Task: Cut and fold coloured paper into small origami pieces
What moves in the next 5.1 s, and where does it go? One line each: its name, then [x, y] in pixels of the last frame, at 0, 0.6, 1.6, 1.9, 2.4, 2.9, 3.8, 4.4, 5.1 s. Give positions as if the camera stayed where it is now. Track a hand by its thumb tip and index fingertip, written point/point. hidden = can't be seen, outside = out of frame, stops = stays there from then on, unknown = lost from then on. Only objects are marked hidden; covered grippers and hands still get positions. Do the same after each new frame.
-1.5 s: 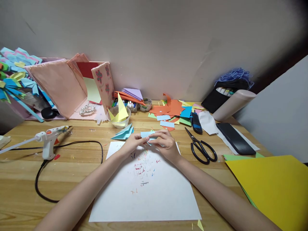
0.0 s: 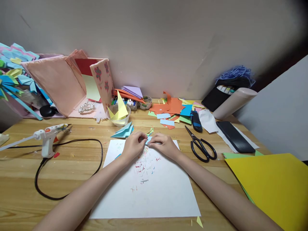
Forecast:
left hand: [144, 140]/[147, 140] [148, 143]/[147, 144] [148, 144]/[146, 144] [148, 143]/[144, 145] [146, 140]/[145, 143] [149, 141]/[145, 143] [147, 140]/[144, 144] [147, 140]/[143, 140] [146, 140]/[145, 140]
right hand: [149, 145]/[148, 146] [150, 142]/[150, 143] [150, 143]/[152, 144] [150, 141]/[152, 144] [150, 139]/[152, 141] [151, 139]/[153, 142] [150, 139]/[155, 142] [150, 139]/[155, 140] [150, 139]/[153, 139]

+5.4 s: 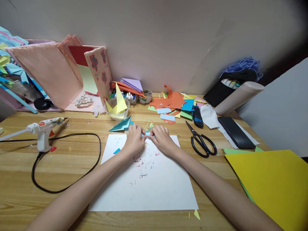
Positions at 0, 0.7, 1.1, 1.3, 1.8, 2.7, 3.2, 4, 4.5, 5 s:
small light blue folded paper: [148, 134] [149, 135] [150, 136] [148, 137] [149, 137] [150, 134] [149, 136] [150, 139] stops
left hand: [146, 135]/[145, 134] [145, 136]/[146, 136] [147, 136]/[150, 134] [151, 140]/[152, 135] [150, 136]/[151, 138] [148, 131]/[152, 132] [149, 131]/[149, 134] [151, 133]/[151, 137] [152, 137]/[153, 139] [152, 136]/[153, 138]
right hand: [149, 136]/[152, 137] [155, 137]/[151, 137] [153, 139]/[150, 135] [152, 137]/[148, 137] [153, 134]/[153, 136] [155, 131]/[151, 130] [154, 135]/[150, 134] [154, 135]/[153, 139] stops

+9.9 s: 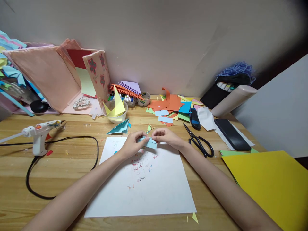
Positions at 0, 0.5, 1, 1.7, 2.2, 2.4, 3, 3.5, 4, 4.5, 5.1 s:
left hand: [150, 138]/[149, 141] [150, 141]/[149, 143] [150, 141]/[150, 145] [151, 141]/[150, 145] [151, 141]/[150, 144] [152, 141]/[149, 144] [151, 141]/[149, 143] [151, 141]/[149, 143] [150, 138]/[149, 140] [148, 135]/[148, 141] [146, 132]/[144, 142]
right hand: [153, 138]/[153, 140] [153, 143]/[152, 143] [153, 143]/[152, 145] [153, 143]/[153, 144] [153, 143]/[154, 143] [152, 143]/[153, 142] [153, 140]/[153, 142] [150, 145]/[155, 147] [151, 140]/[156, 141] [151, 136]/[155, 139] [151, 137]/[153, 137]

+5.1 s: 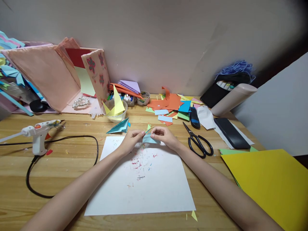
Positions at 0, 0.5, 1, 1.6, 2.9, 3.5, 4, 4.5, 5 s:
small light blue folded paper: [149, 139] [149, 143] [150, 145] [149, 144] [148, 141] [149, 143] [148, 141] [149, 145] [149, 147]
left hand: [146, 132]/[143, 141] [150, 138]/[148, 144] [149, 141]/[148, 142] [149, 139]/[147, 143] [147, 137]/[145, 140] [147, 138]/[144, 141] [148, 137]/[145, 140] [147, 141]/[146, 145] [148, 143]/[146, 146]
right hand: [151, 136]/[152, 136] [151, 139]/[152, 139] [150, 141]/[153, 141] [150, 140]/[152, 140] [149, 137]/[149, 139] [148, 138]/[149, 141] [149, 136]/[152, 138] [149, 139]/[151, 141] [148, 142]/[149, 143]

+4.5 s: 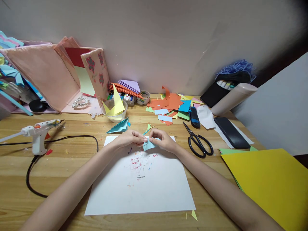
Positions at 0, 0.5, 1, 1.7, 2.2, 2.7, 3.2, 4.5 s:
left hand: [147, 140]/[146, 145] [148, 143]/[146, 145] [147, 142]/[146, 146] [148, 138]/[146, 141] [147, 138]/[144, 139] [147, 137]/[144, 140] stops

